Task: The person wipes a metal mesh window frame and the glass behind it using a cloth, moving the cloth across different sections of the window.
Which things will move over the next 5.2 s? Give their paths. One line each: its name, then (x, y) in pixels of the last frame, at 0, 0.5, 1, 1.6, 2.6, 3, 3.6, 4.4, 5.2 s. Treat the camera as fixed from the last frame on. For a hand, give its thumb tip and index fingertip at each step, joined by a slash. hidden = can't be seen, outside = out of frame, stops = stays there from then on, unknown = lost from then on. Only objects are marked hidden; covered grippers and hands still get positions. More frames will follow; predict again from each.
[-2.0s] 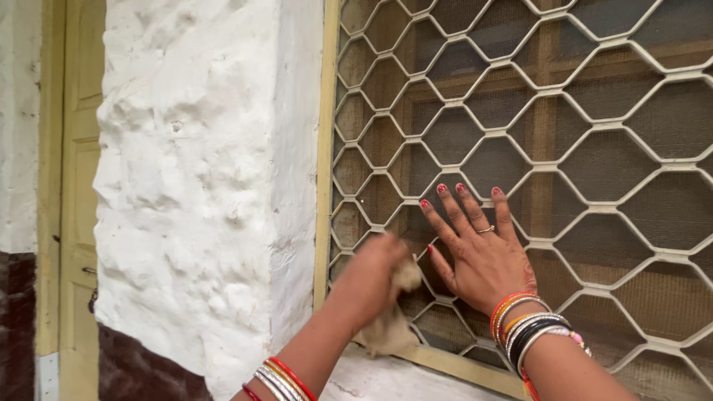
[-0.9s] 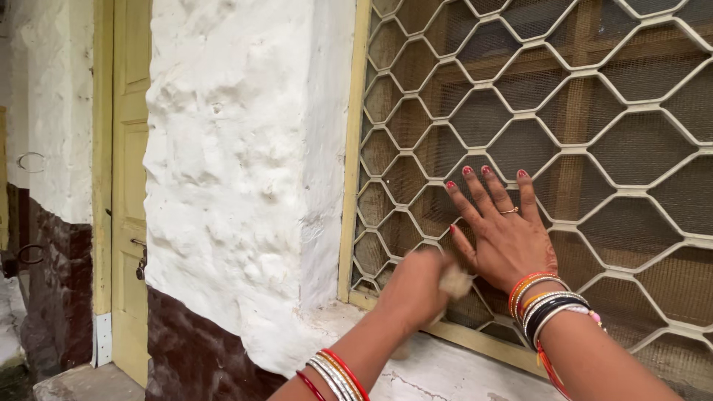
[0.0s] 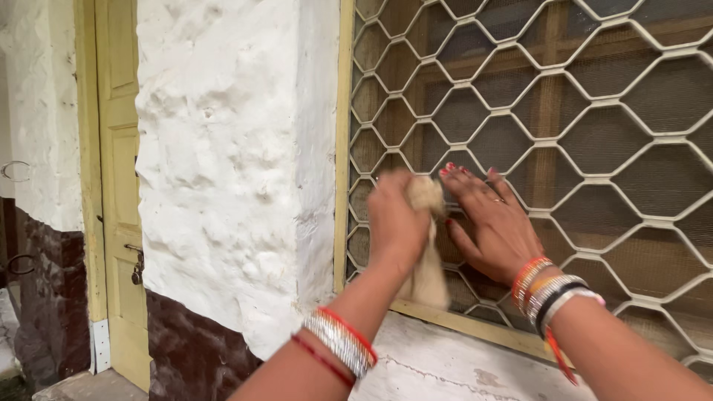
beige cloth: (428, 228) (499, 218) (470, 310) (491, 237) (526, 295) (532, 294) (513, 285) (523, 254) (518, 295)
left hand: (421, 204)/(418, 183) (514, 215)/(495, 181) (457, 319)/(465, 288) (486, 270)/(482, 230) (543, 306)/(561, 286) (548, 306)/(557, 280) (517, 291)/(532, 268) (523, 284)/(537, 252) (543, 338)/(544, 325)
right hand: (446, 221)/(445, 171) (495, 218)/(509, 169) (548, 361)/(497, 238) (555, 354)/(516, 222) (627, 352)/(579, 214) (628, 350)/(589, 221) (632, 355)/(589, 220) (626, 350)/(568, 217) (616, 346)/(571, 225)

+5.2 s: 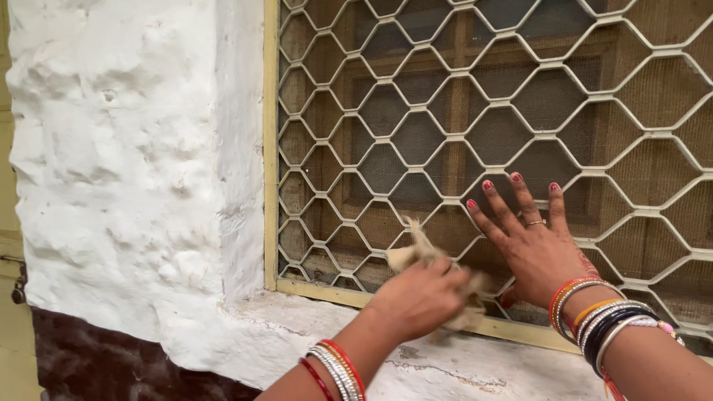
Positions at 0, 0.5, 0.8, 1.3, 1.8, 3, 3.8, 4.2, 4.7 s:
beige cloth: (432, 273) (398, 259) (374, 267) (390, 250) (467, 233) (566, 222) (567, 263) (559, 263) (540, 258)
left hand: (452, 309)/(453, 297) (398, 300)/(416, 278) (384, 295)/(396, 288) (387, 267)/(401, 244) (461, 255)/(473, 231) (566, 247)/(551, 212) (559, 279)/(549, 253) (553, 281)/(545, 260) (516, 273)/(527, 239)
right hand: (507, 308)/(473, 208) (500, 313)/(468, 211) (498, 312)/(468, 209) (502, 309)/(473, 215) (513, 304)/(490, 222) (648, 287)/(653, 201) (653, 277)/(647, 204) (652, 276)/(649, 204) (660, 277)/(671, 188)

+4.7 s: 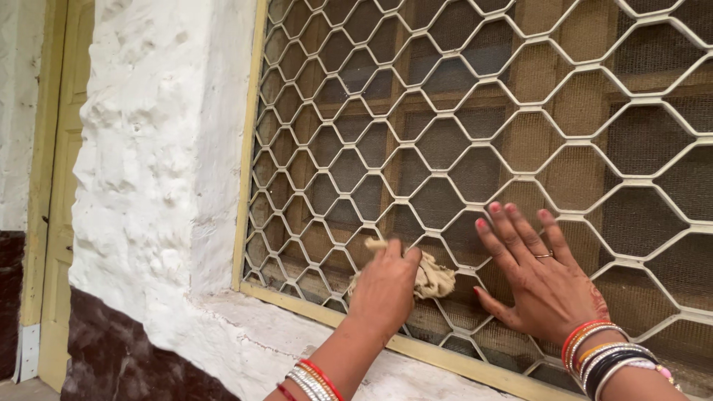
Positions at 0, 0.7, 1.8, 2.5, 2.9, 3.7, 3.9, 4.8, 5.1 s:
beige cloth: (421, 276) (456, 246) (476, 264) (467, 246) (454, 235) (471, 219) (472, 262) (469, 261) (477, 251)
left hand: (399, 287)/(413, 258) (456, 266)/(451, 231) (470, 286)/(476, 249) (503, 273)/(476, 244) (476, 253)/(476, 228) (480, 248)/(482, 225) (466, 278)/(468, 263) (471, 263)/(462, 250) (475, 260)/(476, 245)
right hand: (476, 294)/(482, 219) (479, 292)/(497, 218) (481, 298)/(496, 217) (481, 293)/(495, 211) (479, 296)/(502, 216) stops

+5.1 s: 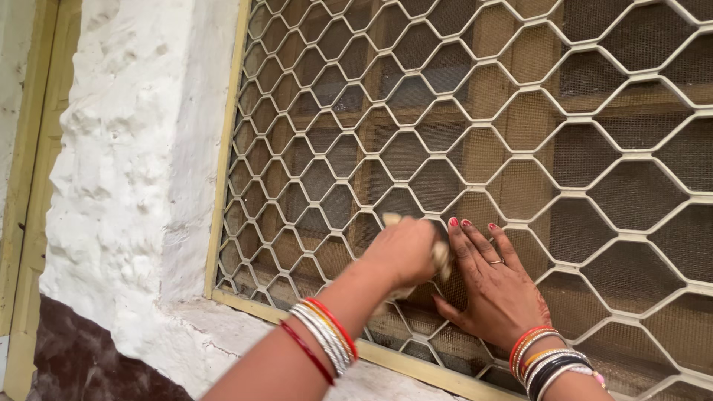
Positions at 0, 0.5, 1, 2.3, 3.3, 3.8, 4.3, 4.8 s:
beige cloth: (432, 256) (419, 278) (410, 286) (391, 272) (446, 261) (399, 268) (421, 280) (392, 288)
left hand: (430, 265)/(433, 251) (423, 272)/(426, 254) (408, 292)/(412, 277) (397, 281)/(402, 263) (421, 245)/(410, 244) (376, 303)/(369, 266) (366, 305)/(361, 270) (367, 311)/(360, 269)
right hand: (434, 301)/(453, 219) (433, 300)/(451, 217) (434, 297)/(451, 218) (436, 299)/(454, 221) (452, 279)/(421, 242) (414, 302)/(376, 256) (432, 292)/(397, 255) (395, 315)/(365, 253)

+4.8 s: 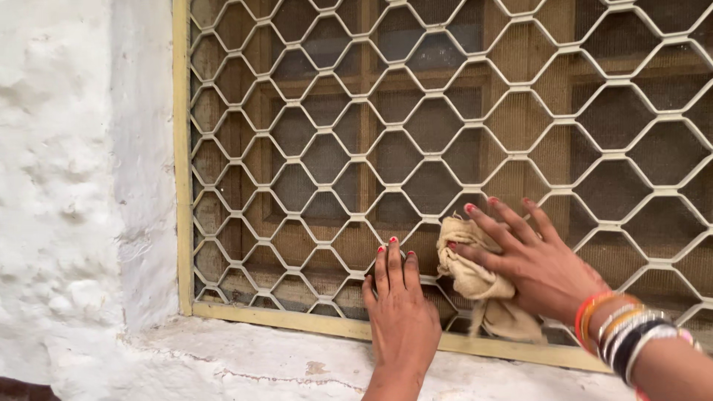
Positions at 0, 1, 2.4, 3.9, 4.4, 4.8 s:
beige cloth: (477, 274) (461, 271) (458, 279) (455, 327) (476, 327) (470, 312)
left hand: (422, 299)/(406, 256) (438, 297)/(415, 254) (419, 299)/(420, 255) (426, 296)/(421, 255) (423, 298)/(419, 258) (429, 297)/(422, 257)
right hand: (474, 301)/(447, 241) (478, 301)/(460, 246) (479, 300)/(469, 273) (491, 339)/(486, 318) (516, 332)/(514, 318) (491, 302)/(479, 288)

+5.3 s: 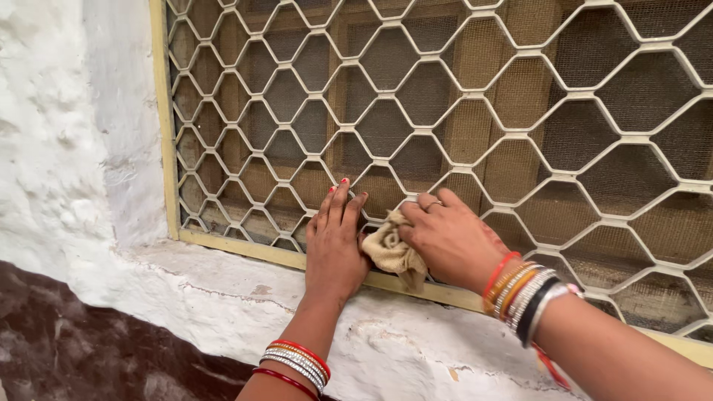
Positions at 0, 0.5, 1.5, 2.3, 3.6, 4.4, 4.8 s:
beige cloth: (392, 250) (379, 238) (395, 226) (448, 255) (440, 243) (503, 267) (494, 251)
left hand: (368, 236)/(362, 192) (378, 235)/(363, 192) (366, 246)/(364, 188) (364, 234)/(362, 192) (363, 233)/(363, 194) (471, 224)/(465, 180) (474, 240)/(464, 187)
right hand: (420, 239)/(407, 231) (408, 233)/(391, 215) (424, 217)/(401, 203) (472, 254)/(443, 219) (464, 252)/(447, 238) (528, 264)/(504, 253) (523, 257)/(499, 234)

